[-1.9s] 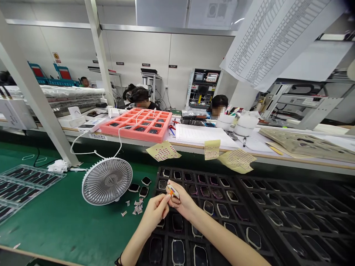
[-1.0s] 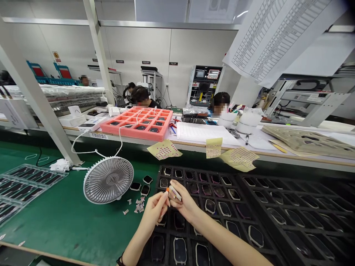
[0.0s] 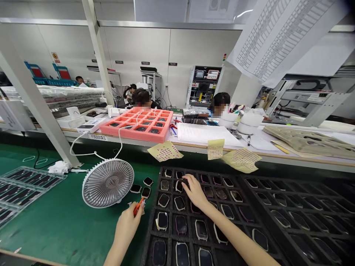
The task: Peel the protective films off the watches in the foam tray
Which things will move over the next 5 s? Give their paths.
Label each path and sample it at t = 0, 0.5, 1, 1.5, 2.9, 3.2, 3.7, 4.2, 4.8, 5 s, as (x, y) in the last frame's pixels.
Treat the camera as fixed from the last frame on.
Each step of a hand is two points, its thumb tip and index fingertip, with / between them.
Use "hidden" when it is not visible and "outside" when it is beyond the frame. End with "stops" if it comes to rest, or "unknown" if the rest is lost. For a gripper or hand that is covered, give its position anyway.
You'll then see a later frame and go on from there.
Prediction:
orange stick tool: (138, 207) (143, 206) (143, 209) (147, 203) (156, 191) (137, 201) (137, 207) (137, 208) (135, 207) (155, 199)
silver smartwatch: (165, 185) (165, 185) (163, 184) (163, 184) (163, 198) (170, 180) (166, 185) stops
left hand: (143, 204)/(140, 213) (148, 204)/(147, 212) (148, 206)/(146, 215) (151, 201)/(154, 203) (160, 195)/(157, 204) (145, 199)/(141, 208) (139, 206)/(137, 215) (139, 206)/(137, 215) (139, 205)/(138, 211) (154, 202)/(156, 210)
right hand: (182, 184)/(181, 180) (181, 187)/(177, 180) (163, 185)/(162, 180) (163, 178)/(161, 178) (159, 192)/(158, 190) (167, 179)/(167, 178) (167, 189)/(163, 183) (165, 196)/(160, 187) (158, 201)/(160, 187) (161, 189)/(160, 185)

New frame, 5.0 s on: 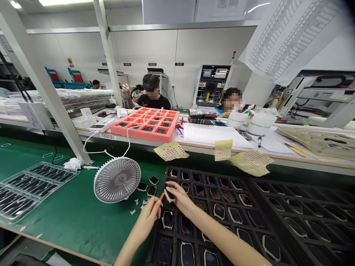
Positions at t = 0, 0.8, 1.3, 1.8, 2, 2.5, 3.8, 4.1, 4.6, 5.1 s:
orange stick tool: (161, 197) (170, 199) (170, 201) (170, 200) (169, 199) (162, 196) (146, 205) (173, 202) (178, 204) (182, 206)
left hand: (160, 200)/(161, 208) (169, 202)/(168, 215) (170, 202)/(169, 215) (168, 201)/(169, 213) (167, 202)/(168, 213) (168, 198)/(165, 207) (151, 204)/(148, 212) (171, 205)/(174, 215) (177, 206)/(179, 219) (181, 207)/(184, 220)
right hand: (167, 188)/(166, 184) (169, 185)/(167, 186) (170, 185)/(167, 187) (169, 186)/(167, 188) (168, 186)/(168, 190) (164, 189)/(165, 191) (181, 203)/(178, 186) (180, 193)/(179, 181) (178, 189)/(177, 186) (180, 191)/(179, 191)

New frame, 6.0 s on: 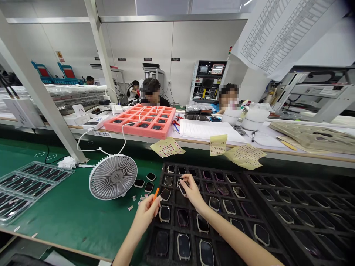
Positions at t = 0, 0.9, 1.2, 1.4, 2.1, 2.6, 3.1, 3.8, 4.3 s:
orange stick tool: (155, 196) (141, 202) (151, 202) (180, 202) (185, 202) (184, 198) (162, 199) (142, 201) (164, 202)
silver smartwatch: (182, 187) (183, 197) stops
purple smartwatch: hidden (197, 200) (197, 198) (195, 196) (190, 199) (189, 196) (192, 192) (197, 200) (197, 200)
left hand: (163, 196)/(159, 207) (143, 202)/(143, 202) (154, 200)/(155, 201) (177, 204)/(181, 211) (186, 202)/(186, 216) (181, 198)/(183, 212) (169, 198)/(163, 208) (145, 199)/(144, 201) (168, 200)/(168, 205)
right hand: (179, 181)/(181, 179) (198, 207)/(192, 191) (194, 199)/(195, 186) (193, 188)/(190, 185) (185, 188)/(186, 191) (184, 187)/(184, 188) (191, 186)/(190, 183) (215, 200)/(208, 190) (212, 199)/(211, 189)

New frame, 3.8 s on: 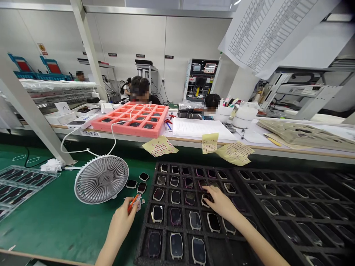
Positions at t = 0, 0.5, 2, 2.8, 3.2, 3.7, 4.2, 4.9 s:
orange stick tool: (133, 203) (155, 202) (188, 205) (179, 202) (147, 198) (135, 204) (161, 200) (191, 208)
silver smartwatch: (206, 199) (205, 200) (192, 203) (189, 202) (202, 193) (207, 200) stops
silver smartwatch: (220, 203) (220, 203) (220, 203) (220, 203) (220, 202) (220, 201) (218, 200) (195, 205)
left hand: (137, 201)/(136, 203) (160, 200)/(160, 206) (188, 205)/(188, 221) (187, 200)/(181, 212) (157, 198)/(150, 208) (140, 203)/(137, 212) (161, 201)/(165, 206) (190, 209)/(189, 225)
right hand: (207, 198)/(200, 188) (204, 197)/(203, 186) (186, 190)/(189, 192) (185, 189)/(189, 193) (198, 184)/(203, 186) (217, 197)/(218, 192) (216, 196)/(218, 184) (193, 192)/(191, 188)

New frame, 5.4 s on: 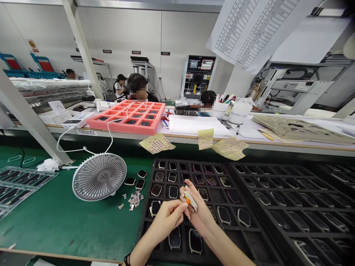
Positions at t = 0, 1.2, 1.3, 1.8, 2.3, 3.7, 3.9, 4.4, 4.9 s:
orange stick tool: (187, 202) (131, 199) (130, 199) (141, 194) (190, 203) (143, 198) (133, 198) (177, 180) (167, 180)
silver smartwatch: (191, 199) (219, 196) (219, 196) (219, 196) (219, 196) (219, 196) (219, 196) (221, 198) (223, 199)
purple smartwatch: (234, 197) (235, 194) (234, 194) (233, 190) (195, 198) (223, 188) (231, 190) (234, 193) (237, 196)
left hand: (188, 203)/(189, 220) (136, 197)/(132, 206) (134, 197)/(131, 205) (146, 195)/(146, 199) (188, 205)/(190, 220) (151, 196)/(146, 206) (134, 198)/(132, 204) (174, 181)/(176, 177) (154, 216)/(162, 204)
right hand: (187, 188)/(185, 182) (229, 188)/(229, 184) (231, 190)/(231, 185) (226, 185)/(227, 183) (191, 186)/(190, 190) (219, 182)/(217, 183) (229, 183)/(228, 186) (222, 200)/(226, 201) (223, 197)/(225, 200)

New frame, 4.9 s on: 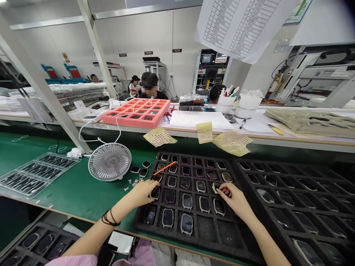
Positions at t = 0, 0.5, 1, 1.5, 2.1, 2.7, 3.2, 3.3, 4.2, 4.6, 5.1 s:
silver smartwatch with yellow tab: (155, 194) (167, 188) (176, 196) (176, 197) (178, 198) (167, 194) (172, 194) (181, 195) (207, 204) (201, 199) (161, 192)
purple smartwatch: (170, 197) (170, 197) (170, 197) (170, 197) (170, 197) (170, 197) (175, 196) (184, 197) (197, 198) (204, 199) (165, 192)
silver smartwatch: (187, 201) (187, 201) (187, 201) (187, 201) (187, 201) (187, 201) (187, 201) (187, 201) (199, 200) (205, 200) (169, 191)
silver smartwatch: (205, 204) (205, 204) (205, 204) (205, 204) (205, 204) (205, 204) (205, 204) (205, 204) (208, 207) (207, 201) (171, 191)
left hand: (151, 197)/(159, 189) (165, 190)/(169, 178) (171, 195)/(180, 186) (172, 196)/(177, 193) (174, 195)/(180, 197) (170, 199)/(177, 191) (173, 201)/(180, 192) (180, 203)/(188, 194) (208, 213)/(212, 205) (204, 207)/(208, 195) (170, 200)/(168, 186)
right hand: (218, 188)/(220, 192) (190, 209)/(184, 201) (185, 209)/(178, 201) (184, 208)/(175, 197) (187, 211)/(179, 198) (202, 206)/(196, 196) (211, 210)/(204, 201) (213, 210)/(206, 203) (229, 216)/(222, 208) (217, 204)/(218, 192) (176, 198)/(176, 184)

